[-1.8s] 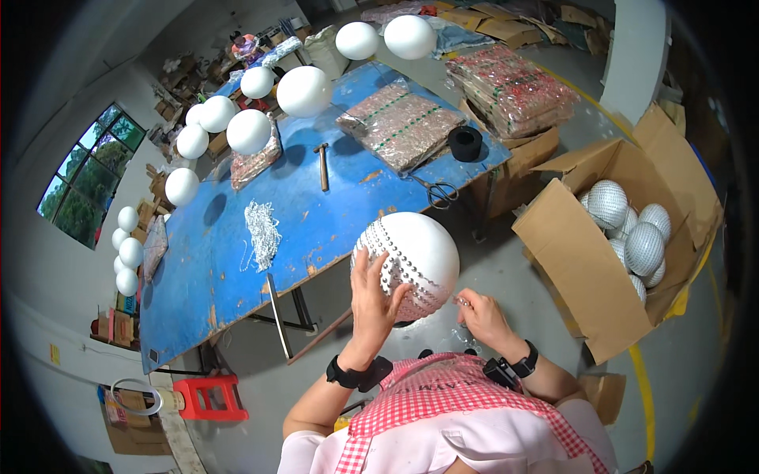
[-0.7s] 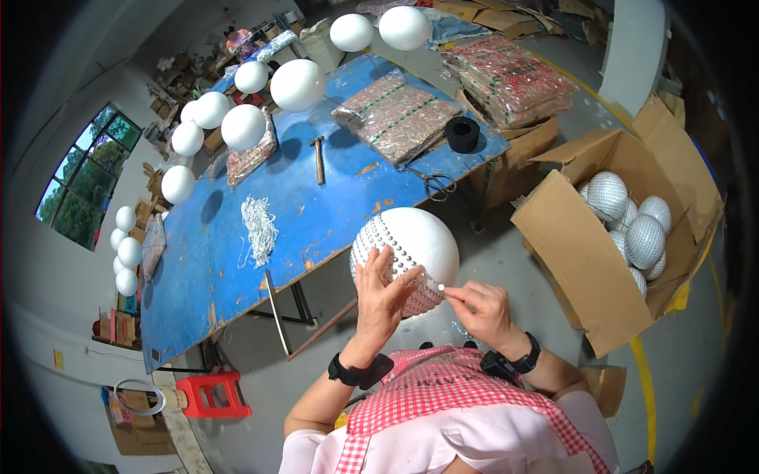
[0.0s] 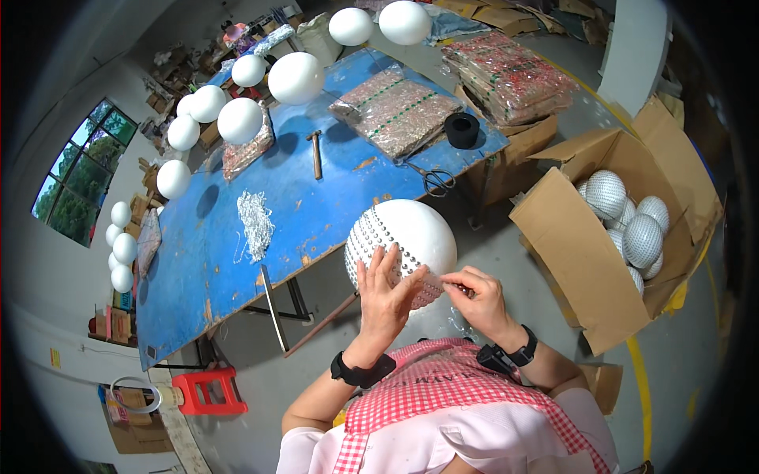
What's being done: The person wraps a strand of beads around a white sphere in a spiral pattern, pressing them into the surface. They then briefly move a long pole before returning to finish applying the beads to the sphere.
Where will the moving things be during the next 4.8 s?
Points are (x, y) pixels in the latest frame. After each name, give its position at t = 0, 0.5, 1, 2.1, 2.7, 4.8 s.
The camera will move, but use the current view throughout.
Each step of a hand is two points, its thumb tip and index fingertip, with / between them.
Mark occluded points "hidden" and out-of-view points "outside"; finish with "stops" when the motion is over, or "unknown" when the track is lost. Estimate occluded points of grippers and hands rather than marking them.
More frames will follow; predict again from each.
silver bead strand: (439, 281) (436, 282) (455, 300) (456, 316) stops
left hand: (413, 289)/(425, 270) (409, 288)/(425, 269) (411, 289)/(394, 249) (388, 294)/(383, 269) (334, 325)/(329, 309) (327, 397)/(321, 389)
right hand: (447, 289)/(445, 275) (458, 298)/(441, 282) (468, 312)/(466, 297) (498, 276)/(484, 292) (526, 244)/(518, 257) (414, 209)/(410, 197)

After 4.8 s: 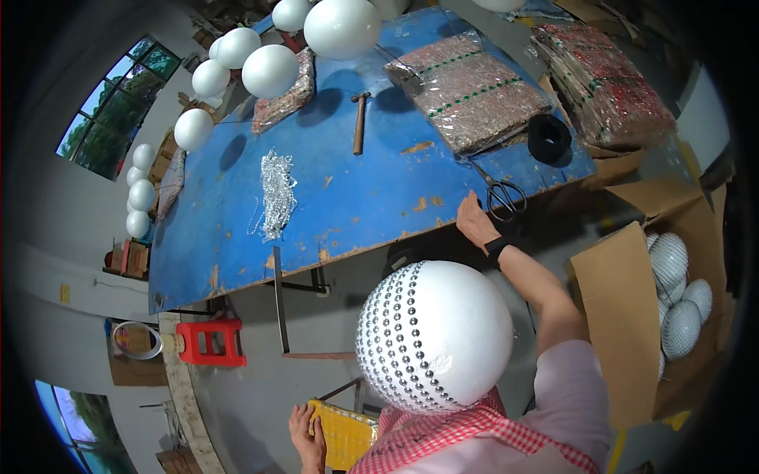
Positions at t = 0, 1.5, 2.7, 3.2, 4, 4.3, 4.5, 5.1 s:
silver bead strand: (477, 355) (477, 355) (477, 355) (477, 355) (500, 331) (494, 335) (498, 340) (472, 344)
left hand: (317, 419)/(312, 409) (315, 382)/(311, 371) (348, 352)/(348, 339) (359, 349)/(363, 339) (438, 413)/(461, 404) (438, 392)/(468, 392) (431, 385)/(462, 383) (427, 382)/(457, 376)
right hand: (466, 218)/(465, 202) (540, 277)/(535, 296) (585, 390)/(555, 411) (561, 413)/(533, 433) (486, 360)/(493, 340) (492, 388)/(488, 387) (506, 404)/(504, 405) (481, 410)/(477, 399)

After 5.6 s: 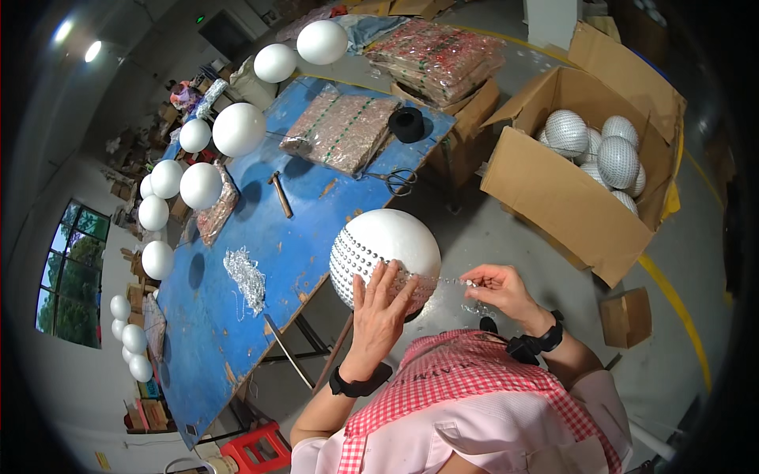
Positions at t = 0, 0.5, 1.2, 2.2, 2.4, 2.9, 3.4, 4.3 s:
silver bead strand: (454, 281) (451, 281) (461, 283) (441, 294) (441, 296) (444, 296) (443, 312) (437, 319)
left hand: (404, 303)/(413, 276) (401, 303)/(414, 277) (407, 303)/(415, 278) (390, 303)/(391, 280) (387, 304)/(388, 284) (400, 310)/(377, 273) (374, 307)/(392, 279) (393, 310)/(384, 275)
right hand: (471, 291)/(463, 285) (470, 292)/(465, 292) (485, 293)/(476, 289) (460, 304)/(458, 302) (454, 305)/(452, 302) (451, 304)/(454, 305) (462, 320)/(457, 317) (455, 326)/(454, 326)

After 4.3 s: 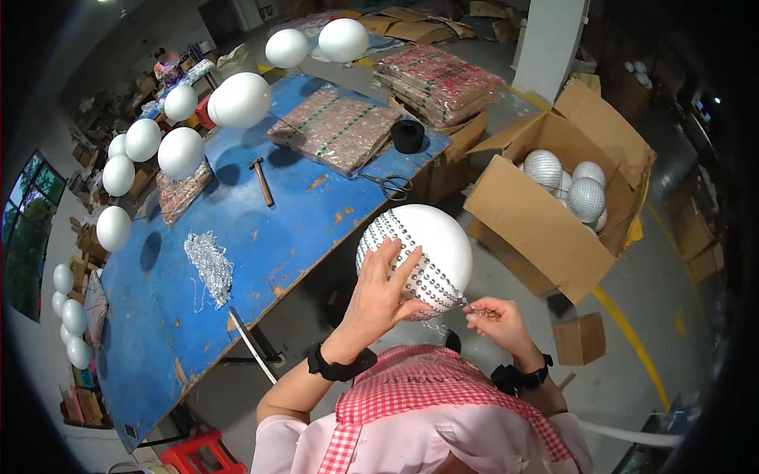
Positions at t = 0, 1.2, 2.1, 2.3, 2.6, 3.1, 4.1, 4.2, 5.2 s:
silver bead strand: (463, 306) (463, 304) (466, 299) (463, 298) (463, 290) (463, 290) (463, 291) (464, 289) (470, 283)
left hand: (420, 296)/(421, 258) (421, 295)/(426, 269) (413, 290)/(419, 267) (404, 286)/(411, 263) (415, 285)/(395, 250) (410, 283)/(401, 254) (399, 278)/(401, 254) (399, 277)/(401, 253) (411, 283)/(415, 267)
right hand: (471, 317)/(467, 317) (471, 317)/(464, 311) (483, 316)/(480, 310) (472, 310)/(471, 305) (467, 300)/(467, 300) (476, 303)/(476, 300) (476, 305)/(472, 294) (477, 302)/(472, 290) (483, 294)/(479, 286)

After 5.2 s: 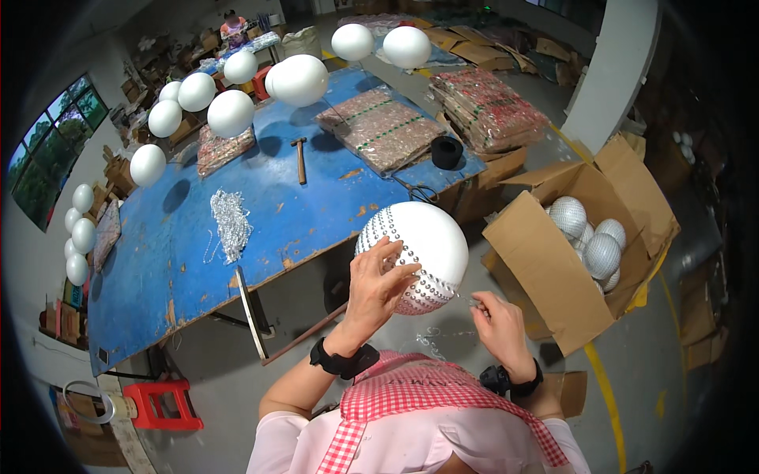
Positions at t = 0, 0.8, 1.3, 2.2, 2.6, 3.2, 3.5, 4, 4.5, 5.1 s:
white sphere with silver bead rows: (412, 257) (411, 257) (408, 253) (406, 249) (406, 250) (406, 250) (405, 246) (401, 241) (402, 242) (407, 244)
silver bead strand: (464, 297) (457, 299) (455, 299) (454, 294) (451, 287) (450, 280) (459, 280) (459, 281) (454, 270) (441, 258)
left hand: (410, 281)/(416, 267) (405, 281)/(413, 260) (406, 280)/(410, 257) (400, 274)/(413, 258) (396, 278)/(418, 261) (394, 271)/(417, 258) (383, 252)/(400, 236) (396, 256)/(393, 228) (395, 253)/(405, 233) (389, 245)/(394, 221)
right hand: (474, 311)/(472, 302) (462, 308)/(462, 302) (462, 311)/(463, 310) (459, 307)/(460, 302) (460, 299)/(455, 291) (465, 298)/(455, 283) (464, 289)/(463, 280) (471, 291)/(461, 291) (460, 273)/(459, 271) (455, 271)/(447, 257)

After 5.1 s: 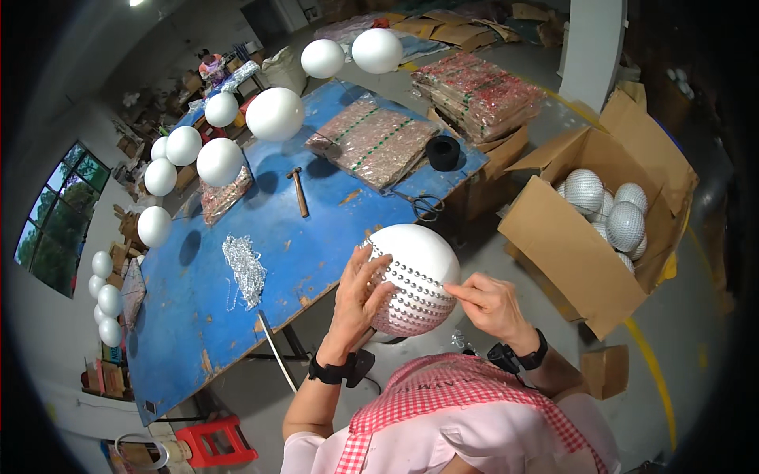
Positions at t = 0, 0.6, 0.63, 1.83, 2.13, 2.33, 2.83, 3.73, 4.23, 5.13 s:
left hand: (388, 284)/(388, 260) (403, 289)/(410, 265) (403, 289)/(410, 265) (406, 291)/(425, 272) (407, 294)/(428, 275) (407, 295)/(428, 276) (407, 298)/(429, 280) (406, 299)/(429, 282) (409, 302)/(431, 283) (414, 299)/(432, 277)
right hand: (462, 298)/(451, 287) (461, 301)/(449, 289) (459, 301)/(448, 288) (450, 290)/(447, 282) (451, 287)/(446, 279) (453, 286)/(445, 278) (451, 287)/(447, 280) (451, 288)/(445, 279) (447, 287)/(447, 282) (455, 296)/(450, 286)

